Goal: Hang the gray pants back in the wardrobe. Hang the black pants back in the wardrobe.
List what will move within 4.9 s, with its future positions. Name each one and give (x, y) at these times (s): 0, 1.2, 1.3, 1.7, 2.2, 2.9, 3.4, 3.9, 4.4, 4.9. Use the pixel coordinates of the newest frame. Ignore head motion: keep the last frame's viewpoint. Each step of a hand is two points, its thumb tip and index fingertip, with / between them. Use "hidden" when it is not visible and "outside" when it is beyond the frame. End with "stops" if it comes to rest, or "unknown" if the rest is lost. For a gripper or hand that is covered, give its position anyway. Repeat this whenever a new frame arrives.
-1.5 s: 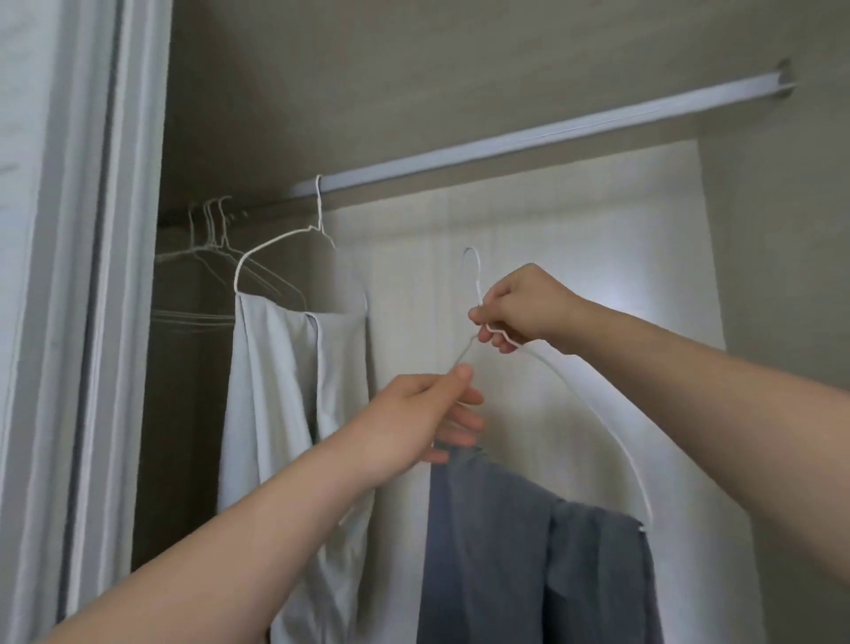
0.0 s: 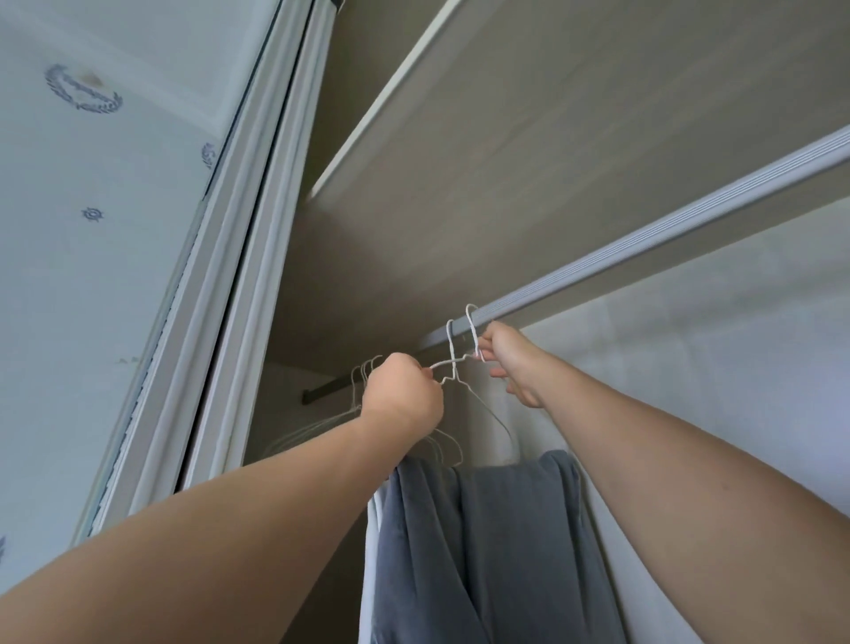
gray pants on hanger: (491, 551) (450, 612) outside stops
left hand: (421, 375)/(426, 392) (384, 429)/(383, 382) (367, 432)/(364, 366) outside unknown
right hand: (484, 339)/(469, 357) (446, 379)/(453, 356) (426, 390)/(437, 356) outside/(43, 493) unknown

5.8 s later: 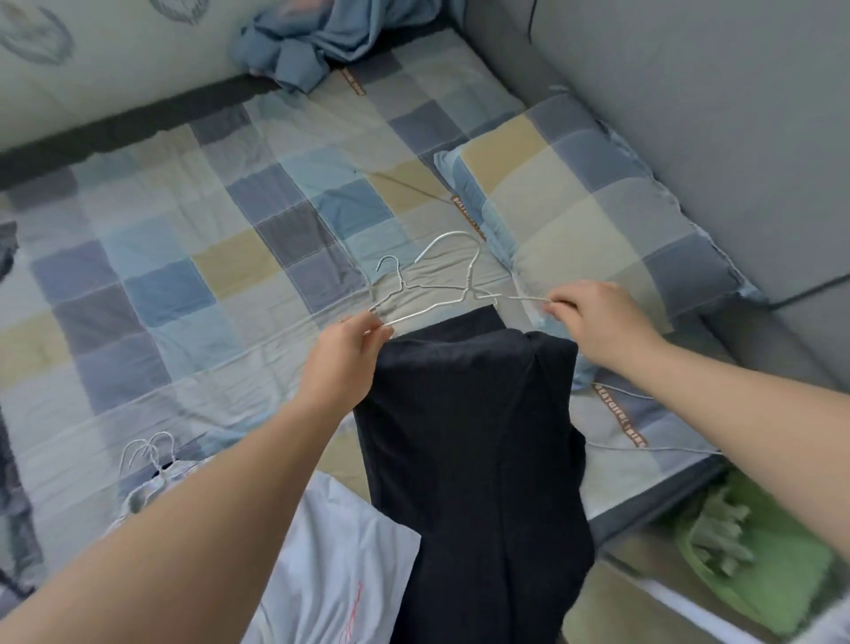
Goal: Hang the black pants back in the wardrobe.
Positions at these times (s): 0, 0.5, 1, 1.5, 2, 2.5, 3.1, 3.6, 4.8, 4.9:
black drawstring pants on hanger: (478, 471) (514, 620) outside hidden hidden hidden hidden hidden hidden hidden
left hand: (385, 324)/(382, 340) outside unknown
right hand: (549, 304)/(550, 317) outside unknown

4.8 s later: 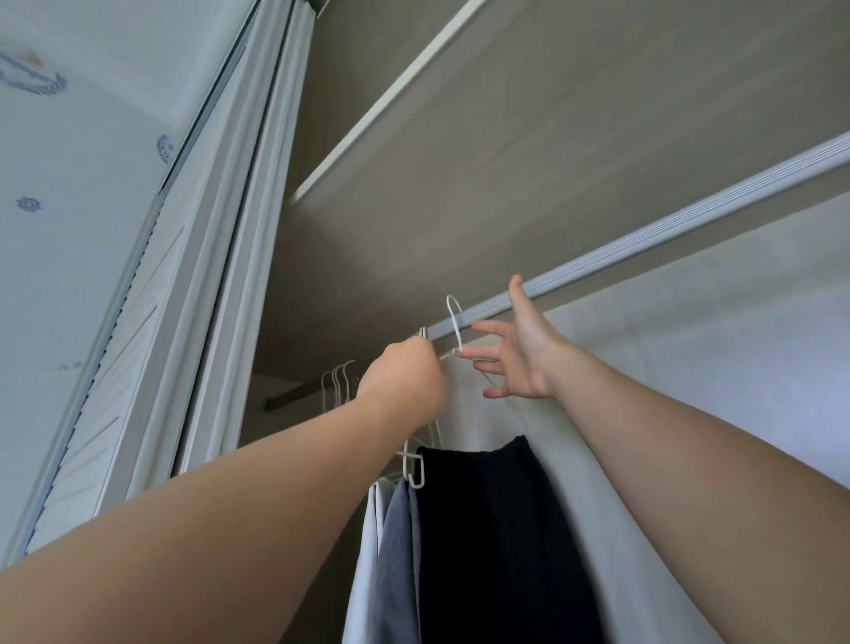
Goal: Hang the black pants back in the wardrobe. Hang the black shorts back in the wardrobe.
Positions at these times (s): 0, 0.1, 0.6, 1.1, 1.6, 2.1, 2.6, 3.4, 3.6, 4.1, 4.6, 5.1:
black drawstring pants on hanger: (498, 551) (491, 556) (450, 562) (453, 602) outside stops
left hand: (428, 363)/(424, 372) (430, 375)/(427, 380) (401, 408)/(393, 396) (384, 438)/(374, 405) (3, 599)/(61, 429) unknown
right hand: (515, 274)/(469, 326) (507, 291)/(465, 342) (472, 321)/(438, 369) (467, 335)/(445, 366) (231, 532)/(294, 425) unknown

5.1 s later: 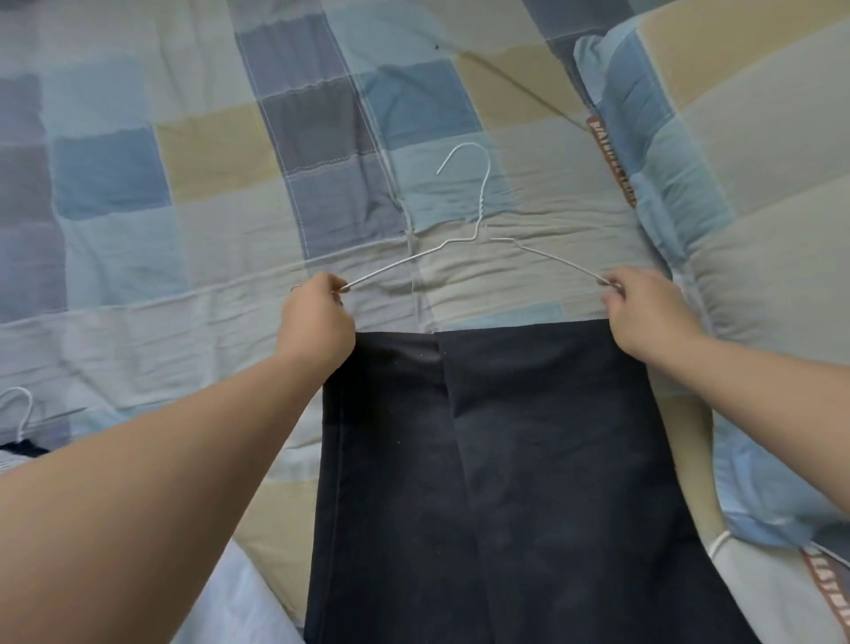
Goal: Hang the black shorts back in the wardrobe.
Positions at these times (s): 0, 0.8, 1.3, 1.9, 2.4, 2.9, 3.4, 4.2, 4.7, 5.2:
black shorts on hanger: (498, 491) outside hidden hidden hidden hidden hidden hidden hidden hidden

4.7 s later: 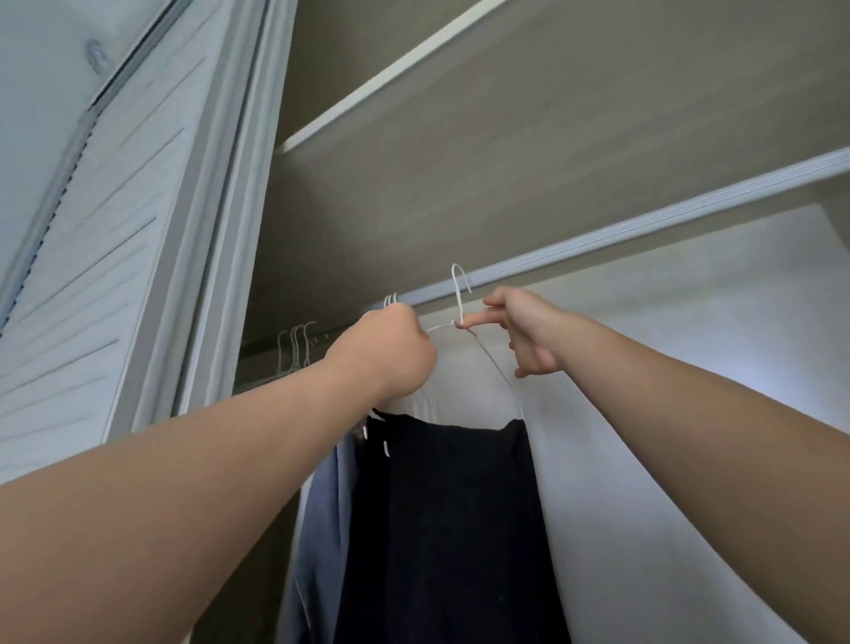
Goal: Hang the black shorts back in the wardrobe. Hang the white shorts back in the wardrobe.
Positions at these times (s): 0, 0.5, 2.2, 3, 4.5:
black shorts on hanger: (465, 538) (421, 508) (397, 517) outside hidden
left hand: (413, 332)/(412, 348) (392, 328)/(397, 334) (365, 370)/(366, 376) (221, 423)/(214, 318) unknown
right hand: (483, 305)/(453, 333) (453, 296)/(423, 322) (384, 336)/(381, 337) (333, 393)/(359, 325) unknown

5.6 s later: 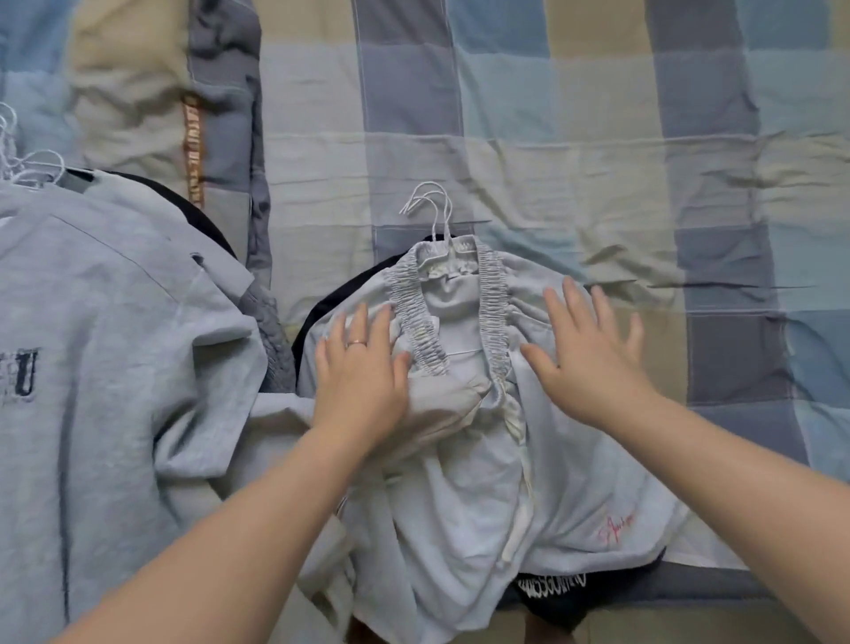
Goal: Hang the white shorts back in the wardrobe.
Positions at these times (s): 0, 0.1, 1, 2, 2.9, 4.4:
white shorts on hanger: (485, 432) (485, 432) (540, 442) hidden hidden hidden
left hand: (402, 347)/(383, 303) (399, 315)/(379, 274) (486, 305)/(499, 275) unknown
right hand: (524, 337)/(549, 286) (511, 313)/(530, 263) (700, 272)/(658, 260) unknown

